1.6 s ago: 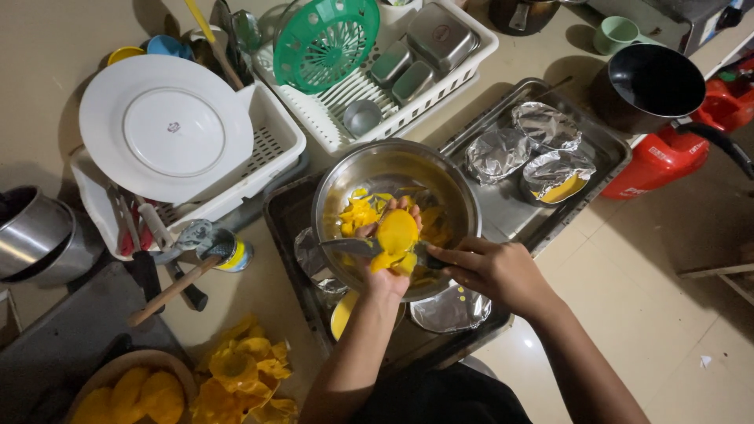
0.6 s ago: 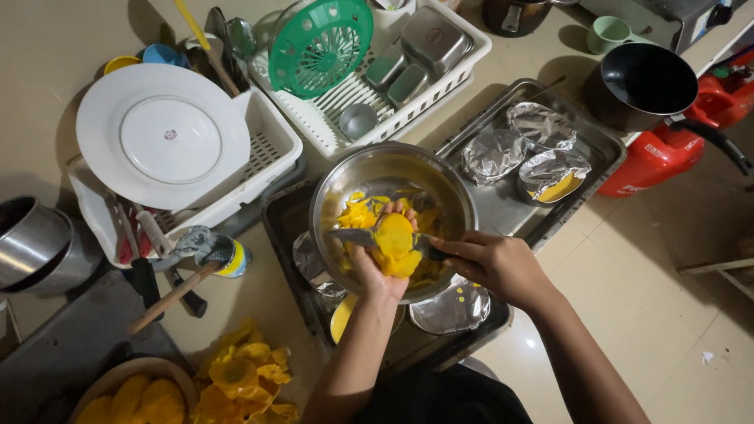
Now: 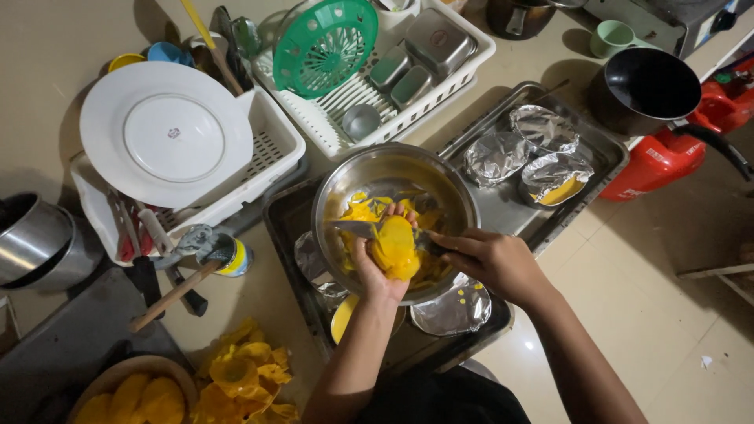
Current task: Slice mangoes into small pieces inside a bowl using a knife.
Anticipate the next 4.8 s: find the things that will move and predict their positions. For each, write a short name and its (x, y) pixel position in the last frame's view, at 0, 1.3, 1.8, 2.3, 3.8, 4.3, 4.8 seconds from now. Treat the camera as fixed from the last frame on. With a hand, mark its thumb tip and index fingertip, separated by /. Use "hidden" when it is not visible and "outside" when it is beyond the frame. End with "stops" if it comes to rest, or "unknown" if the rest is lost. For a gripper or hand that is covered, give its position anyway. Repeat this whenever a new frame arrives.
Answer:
black-handled kitchen knife: (415, 238) (414, 263) (414, 262) (415, 261) (418, 254) (415, 250) (416, 245)
right hand: (445, 261)/(434, 236) (450, 285)/(436, 260) (452, 283)/(438, 259) (451, 283)/(435, 258) (453, 274)/(439, 249) (458, 273)/(444, 248) (452, 268)/(440, 245)

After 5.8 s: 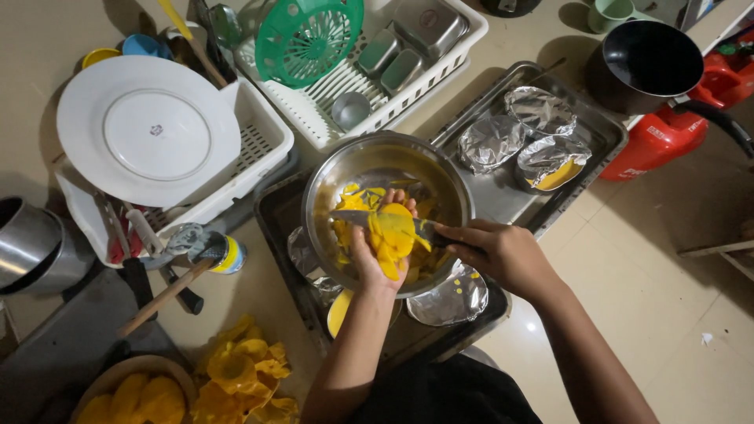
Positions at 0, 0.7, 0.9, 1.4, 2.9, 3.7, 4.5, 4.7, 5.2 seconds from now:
black-handled kitchen knife: (416, 227) (424, 214) (438, 201) (455, 221) (410, 260) (411, 257) stops
peeled yellow mango: (392, 232) (396, 238) (391, 230) (364, 210) (392, 218) stops
left hand: (358, 215)/(392, 191) (372, 222)/(402, 195) (365, 216)/(382, 208) (383, 215)/(355, 185) (373, 199)/(390, 181) (373, 204)/(392, 184) (376, 200)/(392, 184) (369, 201)/(388, 185) (370, 199)/(386, 185)
right hand: (452, 253)/(441, 229) (457, 243)/(447, 218) (467, 235)/(462, 207) (496, 237)/(490, 227) (460, 288)/(449, 259) (461, 286)/(452, 259) (463, 283)/(451, 254) stops

